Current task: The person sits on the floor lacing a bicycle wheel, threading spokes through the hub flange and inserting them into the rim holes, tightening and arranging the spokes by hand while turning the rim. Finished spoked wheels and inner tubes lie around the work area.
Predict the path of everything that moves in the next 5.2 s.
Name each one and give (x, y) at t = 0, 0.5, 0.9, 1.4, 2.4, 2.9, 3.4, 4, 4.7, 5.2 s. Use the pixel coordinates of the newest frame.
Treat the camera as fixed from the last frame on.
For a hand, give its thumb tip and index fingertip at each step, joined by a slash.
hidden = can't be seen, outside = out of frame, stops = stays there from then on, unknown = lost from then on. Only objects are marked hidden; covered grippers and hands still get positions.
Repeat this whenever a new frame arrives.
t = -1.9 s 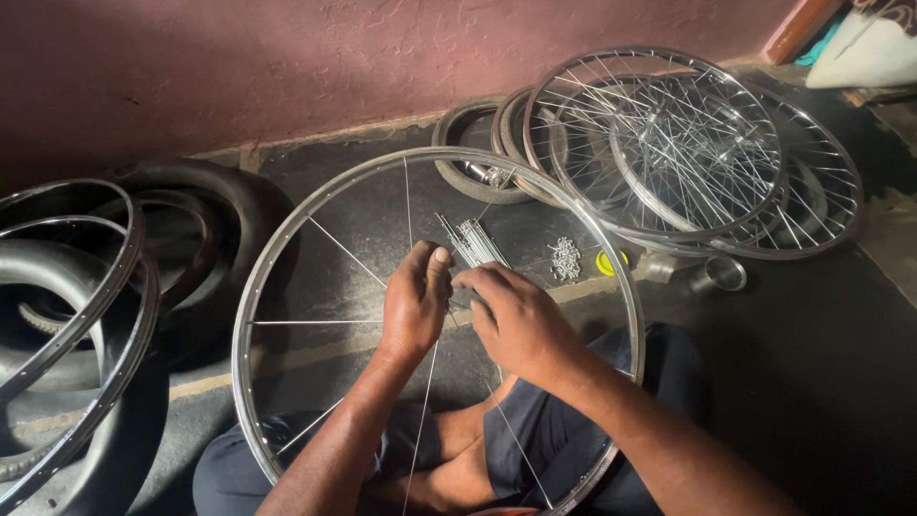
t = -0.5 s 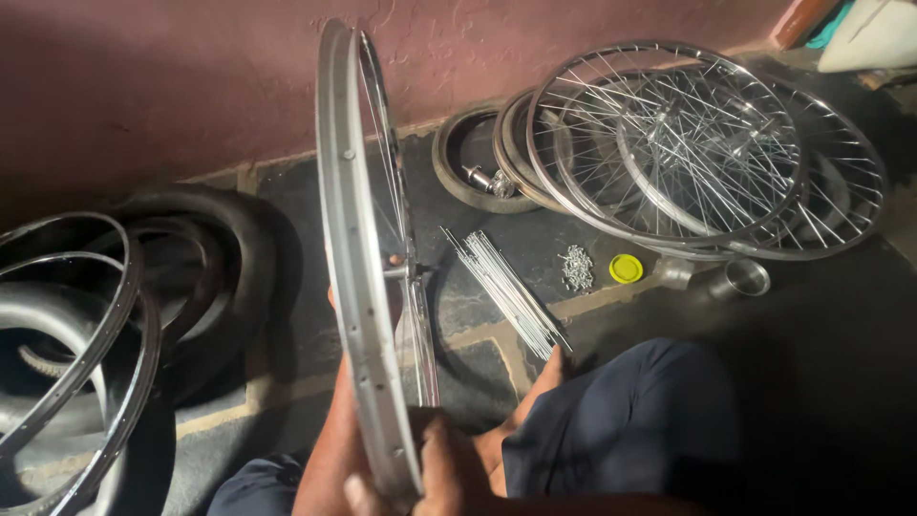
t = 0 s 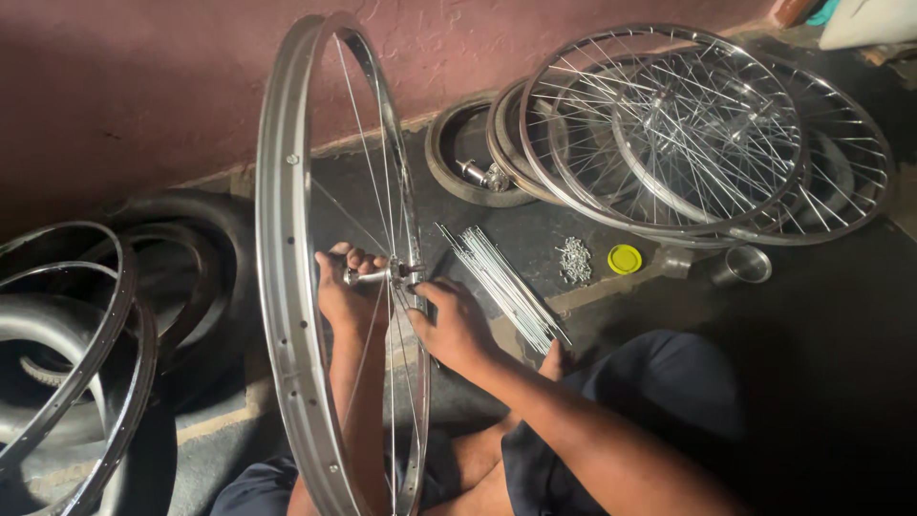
partly laced silver bicycle wheel with hub: (355, 278) (342, 272) (353, 291) (370, 299) (407, 293) (408, 296) (404, 302) (391, 320) (378, 341) (398, 331)
left hand: (314, 251)/(341, 248) (306, 249)/(335, 243) (314, 270)/(343, 266) (336, 281)/(368, 281) (342, 277)/(369, 272) (349, 277)/(374, 274) (351, 283)/(382, 279) (391, 294)/(393, 285) (326, 375)/(320, 335) (339, 339)/(346, 309)
right hand: (411, 309)/(414, 288) (402, 333)/(394, 315) (383, 386)/(382, 370) (359, 366)/(340, 354) (384, 350)/(379, 326) (435, 361)/(416, 354) (393, 363)/(410, 303) (384, 368)/(354, 365) (436, 491)/outside unknown

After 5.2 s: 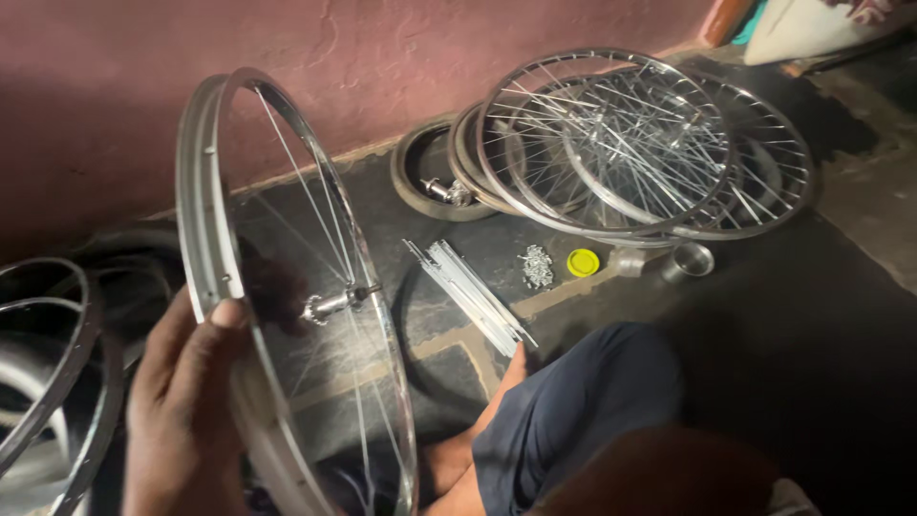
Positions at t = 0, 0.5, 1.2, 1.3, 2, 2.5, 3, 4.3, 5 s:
partly laced silver bicycle wheel with hub: (315, 304) (287, 278) (287, 284) (282, 278) (225, 294) (235, 300) (210, 306) (266, 326) (294, 326)
small metal spoke nipple: hidden hidden hidden hidden (400, 218) (205, 246) hidden hidden (160, 275)
left hand: (228, 307)/(250, 278) (196, 288)/(203, 227) (182, 370)/(232, 341) (170, 363)/(235, 348) (237, 298)/(249, 261) (291, 304)/(287, 250) (264, 312)/(257, 248) (250, 327)/(268, 253) (279, 308)/(300, 289)

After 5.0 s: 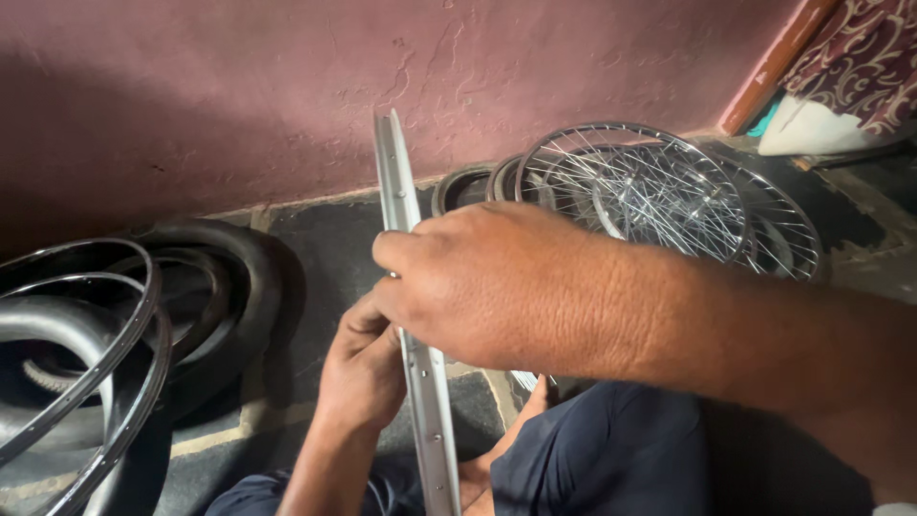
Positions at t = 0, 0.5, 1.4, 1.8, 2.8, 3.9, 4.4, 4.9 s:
partly laced silver bicycle wheel with hub: (418, 330) (424, 333) (406, 328) (406, 328) (398, 304) (380, 270) (371, 272) (370, 268)
handful of silver spokes: hidden hidden hidden hidden hidden (484, 320) (505, 280) (520, 273)
single silver spoke: hidden hidden hidden hidden (379, 331) (349, 307) (335, 299) (341, 293)
small metal spoke nipple: (393, 274) (399, 291) hidden hidden hidden hidden hidden hidden
left hand: (411, 314)/(425, 302) (407, 327)/(414, 309) (397, 326)/(409, 318) (392, 339)/(404, 328) (320, 340)/(332, 294) (291, 309)/(291, 260) (288, 295)/(279, 247) (300, 282)/(280, 234)
right hand: (415, 319)/(394, 312) (402, 334)/(417, 310) (414, 350)/(407, 323) (409, 360)/(405, 340) (509, 328)/(516, 326) (501, 318)/(509, 318) (509, 292)/(513, 290) (510, 275)/(507, 274)

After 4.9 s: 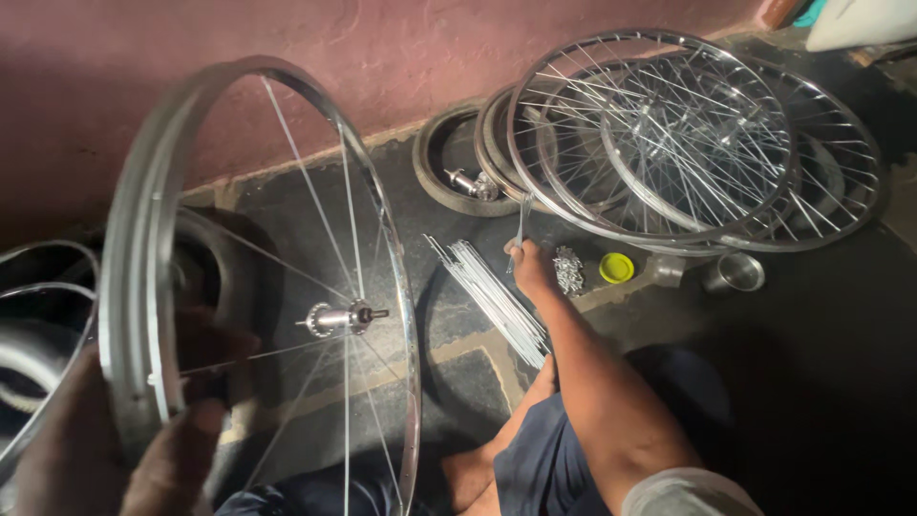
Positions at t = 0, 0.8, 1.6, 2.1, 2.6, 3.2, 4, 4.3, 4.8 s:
partly laced silver bicycle wheel with hub: (294, 315) (354, 314) (476, 320) (410, 389) (401, 397) (409, 381) stops
handful of silver spokes: (520, 236) (194, 77) (700, 153) (599, 239) (429, 318) (386, 309) (350, 304) (322, 305) (315, 307)
single silver spoke: hidden hidden hidden hidden hidden (434, 308) (445, 317) (530, 299) (501, 324)
left hand: (177, 369)/(158, 287) (286, 321)/(319, 318) (425, 325)/(408, 317) (421, 413)/(385, 382) (353, 413)/(392, 407) (376, 407)/(392, 416) (369, 398)/(383, 412) (357, 395)/(373, 408) (354, 397)/(372, 409)
right hand: (509, 240)/(505, 239) (200, 255)/(282, 95) (677, 249)/(686, 197) (628, 295)/(631, 283) (412, 383)/(395, 375) (397, 363)/(402, 376) (429, 347)/(425, 330) (484, 332)/(484, 314) (463, 350)/(464, 334)

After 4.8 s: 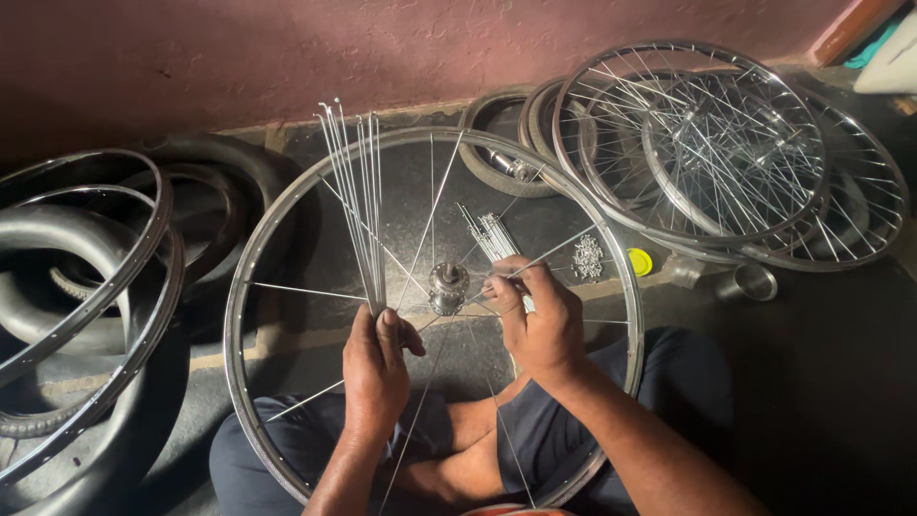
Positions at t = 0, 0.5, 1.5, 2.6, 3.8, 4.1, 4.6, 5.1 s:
handful of silver spokes: (364, 222) (369, 222) (385, 225) (453, 249) (421, 217) (425, 217) (469, 232) (422, 222)
single silver spoke: hidden hidden hidden hidden (552, 314) (506, 312) hidden hidden
left hand: (388, 309)/(400, 328) (392, 310)/(404, 328) (397, 314)/(409, 333) (417, 337)/(422, 353) (407, 321)/(419, 342) (410, 322)/(421, 344) (421, 333)/(426, 349) (406, 323)/(421, 342)
right hand: (498, 278)/(501, 264) (494, 287)/(484, 274) (558, 251)/(549, 252) (451, 282)/(451, 278) (500, 317)/(501, 304) (482, 322)/(483, 310) (451, 271)/(461, 262) (466, 263)/(470, 251)

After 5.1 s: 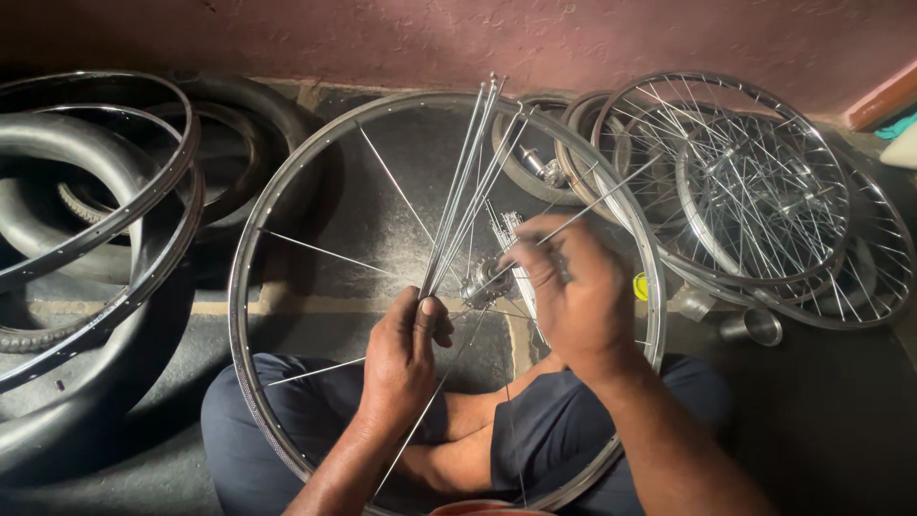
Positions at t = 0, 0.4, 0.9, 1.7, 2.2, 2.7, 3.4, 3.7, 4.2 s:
single silver spoke: (576, 218) (530, 255) hidden hidden hidden hidden hidden hidden hidden
single silver spoke: hidden hidden hidden (566, 173) (523, 211) hidden hidden hidden hidden
single silver spoke: hidden hidden hidden hidden hidden hidden (624, 146) (590, 168) (584, 175)
right hand: (517, 246)/(521, 234) (483, 268)/(497, 257) (482, 279)/(482, 253) (505, 225)/(506, 218) (485, 236)/(483, 230) (469, 246)/(474, 229) (583, 173)/(577, 167) (552, 200)/(548, 197) (542, 208)/(538, 207)

